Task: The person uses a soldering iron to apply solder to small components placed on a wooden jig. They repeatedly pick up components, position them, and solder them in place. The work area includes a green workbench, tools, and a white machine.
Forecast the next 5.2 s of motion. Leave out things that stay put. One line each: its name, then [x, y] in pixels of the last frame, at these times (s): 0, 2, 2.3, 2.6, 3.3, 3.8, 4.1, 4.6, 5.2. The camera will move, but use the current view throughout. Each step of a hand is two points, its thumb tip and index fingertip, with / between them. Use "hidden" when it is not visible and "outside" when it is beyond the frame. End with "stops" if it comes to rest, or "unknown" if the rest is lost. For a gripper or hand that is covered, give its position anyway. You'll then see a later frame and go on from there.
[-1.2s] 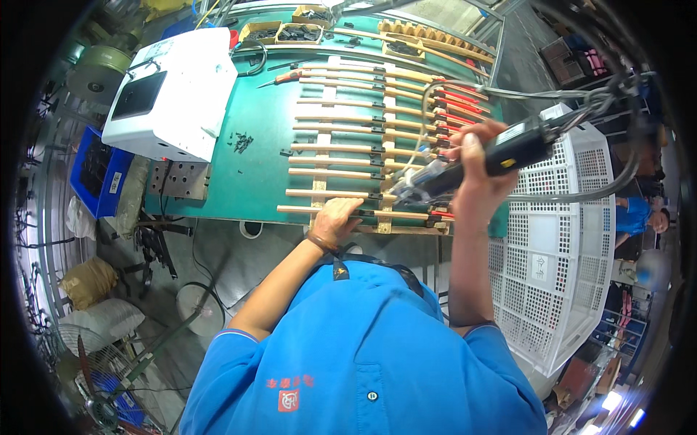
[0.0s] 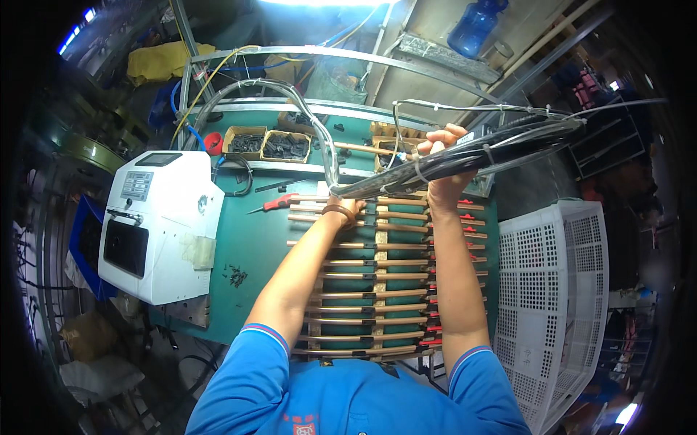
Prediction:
black electric screwdriver: [449, 159] [459, 209] [466, 206] [429, 239] [456, 198] [432, 164] stops
left hand: [364, 202]/[359, 192] [365, 251]/[366, 249] [369, 249]/[370, 246] [368, 255]/[371, 253] [354, 229]/[358, 232] [366, 207]/[364, 198] stops
right hand: [436, 145]/[448, 130] [440, 202]/[458, 176] [439, 205]/[457, 183] [448, 215]/[461, 193] [448, 180]/[465, 163] [421, 151]/[435, 136] [416, 151]/[430, 137] stops

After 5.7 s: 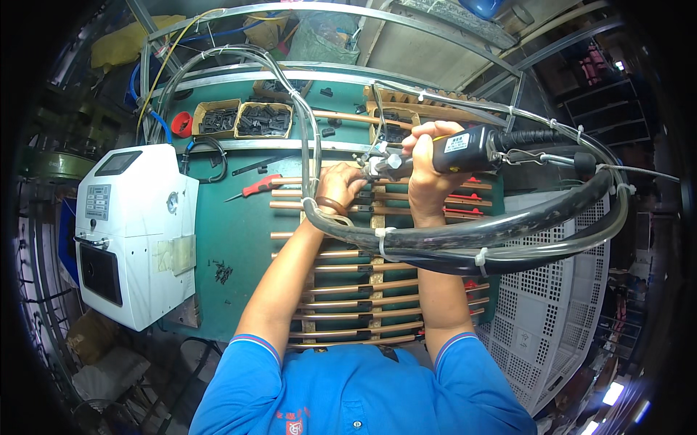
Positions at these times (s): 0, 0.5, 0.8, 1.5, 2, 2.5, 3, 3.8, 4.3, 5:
black electric screwdriver: [437, 157] [431, 154] [426, 147] [413, 142] [409, 131] [405, 122] [404, 119] [443, 228] [445, 229] [439, 250]
left hand: [361, 185]/[357, 178] [361, 183]/[355, 177] [360, 184]/[357, 175] [342, 184]/[341, 178] [339, 180]/[339, 177] [341, 183]/[338, 174] [331, 182]/[329, 174] [246, 253]/[243, 252] [216, 256]/[214, 254] [344, 238]/[348, 240]
right hand: [421, 136]/[438, 123] [413, 133]/[431, 121] [406, 127]/[425, 118] [388, 129]/[408, 119] [387, 132]/[403, 116] [382, 125]/[393, 115] [375, 116]/[387, 106] [444, 203]/[463, 171] [446, 204]/[454, 179] [435, 231]/[478, 206]

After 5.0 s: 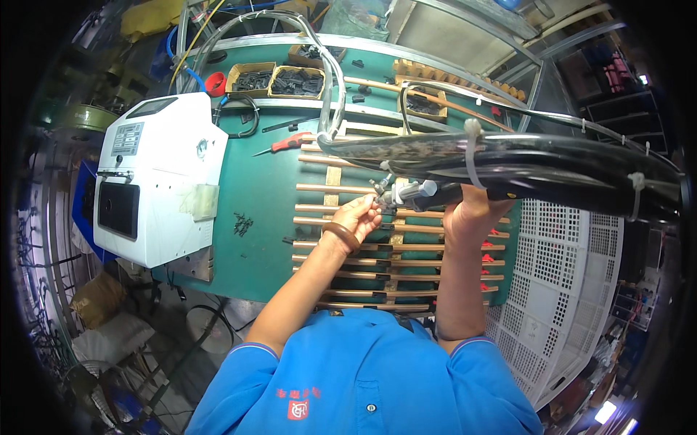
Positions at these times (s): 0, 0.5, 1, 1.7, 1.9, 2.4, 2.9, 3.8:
black electric screwdriver: [463, 191] [462, 190] [463, 191] [483, 136] [469, 124] [462, 123] [462, 125] [455, 125]
left hand: [367, 196]/[371, 198] [373, 196]/[381, 200] [373, 199]/[383, 202] [374, 173]/[370, 171] [380, 159]/[379, 145] [383, 158]/[386, 154] [385, 160]/[385, 157] [371, 160]/[370, 152]
right hand: [460, 171]/[499, 152] [455, 170]/[489, 156] [451, 177]/[482, 162] [479, 116]/[492, 108] [465, 104]/[475, 96] [457, 109]/[462, 96] [452, 107]/[463, 97] [440, 104]/[452, 98]

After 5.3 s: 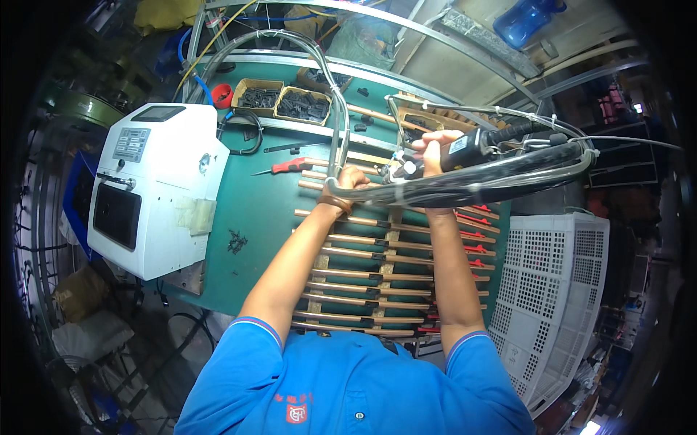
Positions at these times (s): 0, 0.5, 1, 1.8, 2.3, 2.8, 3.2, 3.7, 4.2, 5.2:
black electric screwdriver: [442, 157] [495, 182] [473, 182] [465, 174] [454, 170] [439, 168] [483, 173] [472, 210] [462, 209] [443, 206]
left hand: [368, 184]/[367, 181] [377, 204]/[380, 194] [378, 206]/[377, 196] [378, 202]/[373, 188] [373, 199]/[373, 188] [373, 199]/[369, 194] [367, 202]/[365, 194] [378, 224]/[377, 217] [375, 226]/[376, 218] [359, 216]/[359, 212]
right hand: [429, 143]/[437, 135] [494, 158]/[512, 143] [458, 163]/[476, 151] [452, 166]/[466, 156] [439, 159]/[451, 153] [423, 176]/[437, 159] [484, 147]/[499, 136] [458, 193]/[480, 180] [448, 189]/[463, 182] [427, 194]/[439, 190]

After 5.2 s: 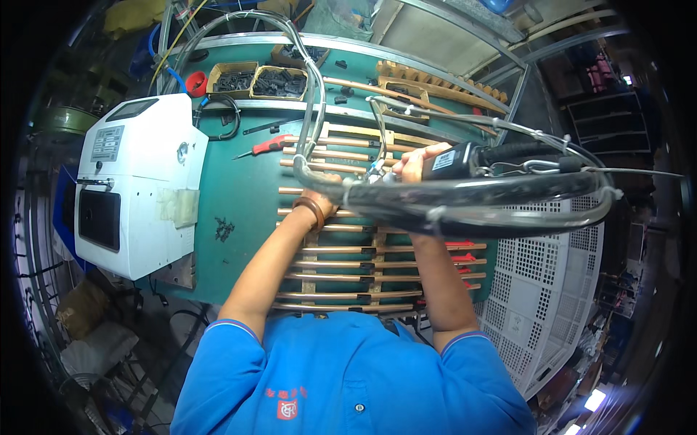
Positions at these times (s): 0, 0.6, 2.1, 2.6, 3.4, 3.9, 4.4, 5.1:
black electric screwdriver: [431, 169] [476, 183] [437, 204] [426, 208] [459, 229] [442, 226] [439, 227] [423, 231]
left hand: [345, 190]/[346, 186] [352, 190]/[355, 182] [337, 211]/[342, 203] [335, 215]/[339, 210] [364, 230]/[363, 223] [362, 232]/[361, 221] [363, 232]/[360, 219] [334, 228]/[336, 223]
right hand: [412, 157]/[425, 152] [472, 157]/[490, 141] [404, 192]/[433, 184] [398, 191]/[410, 189] [448, 204]/[468, 193] [429, 204]/[444, 195] [426, 203]/[434, 200] [397, 208]/[413, 218]

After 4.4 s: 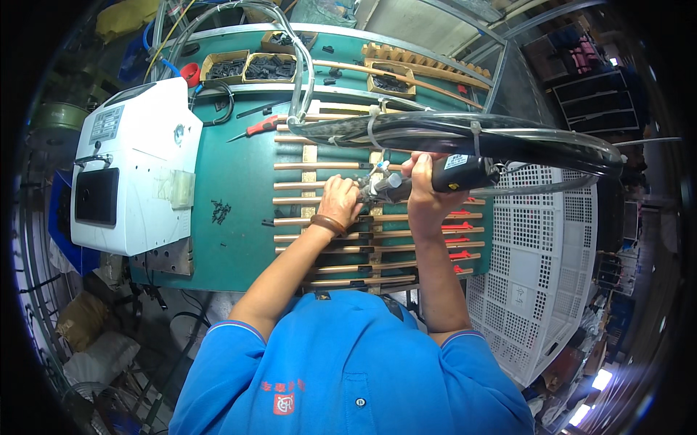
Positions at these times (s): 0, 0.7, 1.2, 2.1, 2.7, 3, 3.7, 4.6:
black electric screwdriver: [435, 178] [419, 182] [417, 169] [438, 206] [421, 215] [417, 212] [419, 214] [422, 219]
left hand: [359, 206]/[355, 193] [330, 203]/[331, 198] [331, 200]/[333, 196] [358, 224]/[356, 217] [333, 223]/[335, 217] stops
right hand: [420, 157]/[426, 152] [392, 163]/[408, 170] [396, 156]/[412, 146] [425, 186]/[440, 177] [399, 205]/[422, 188] [409, 206]/[406, 187] [406, 194]/[422, 187] [409, 198]/[422, 187]

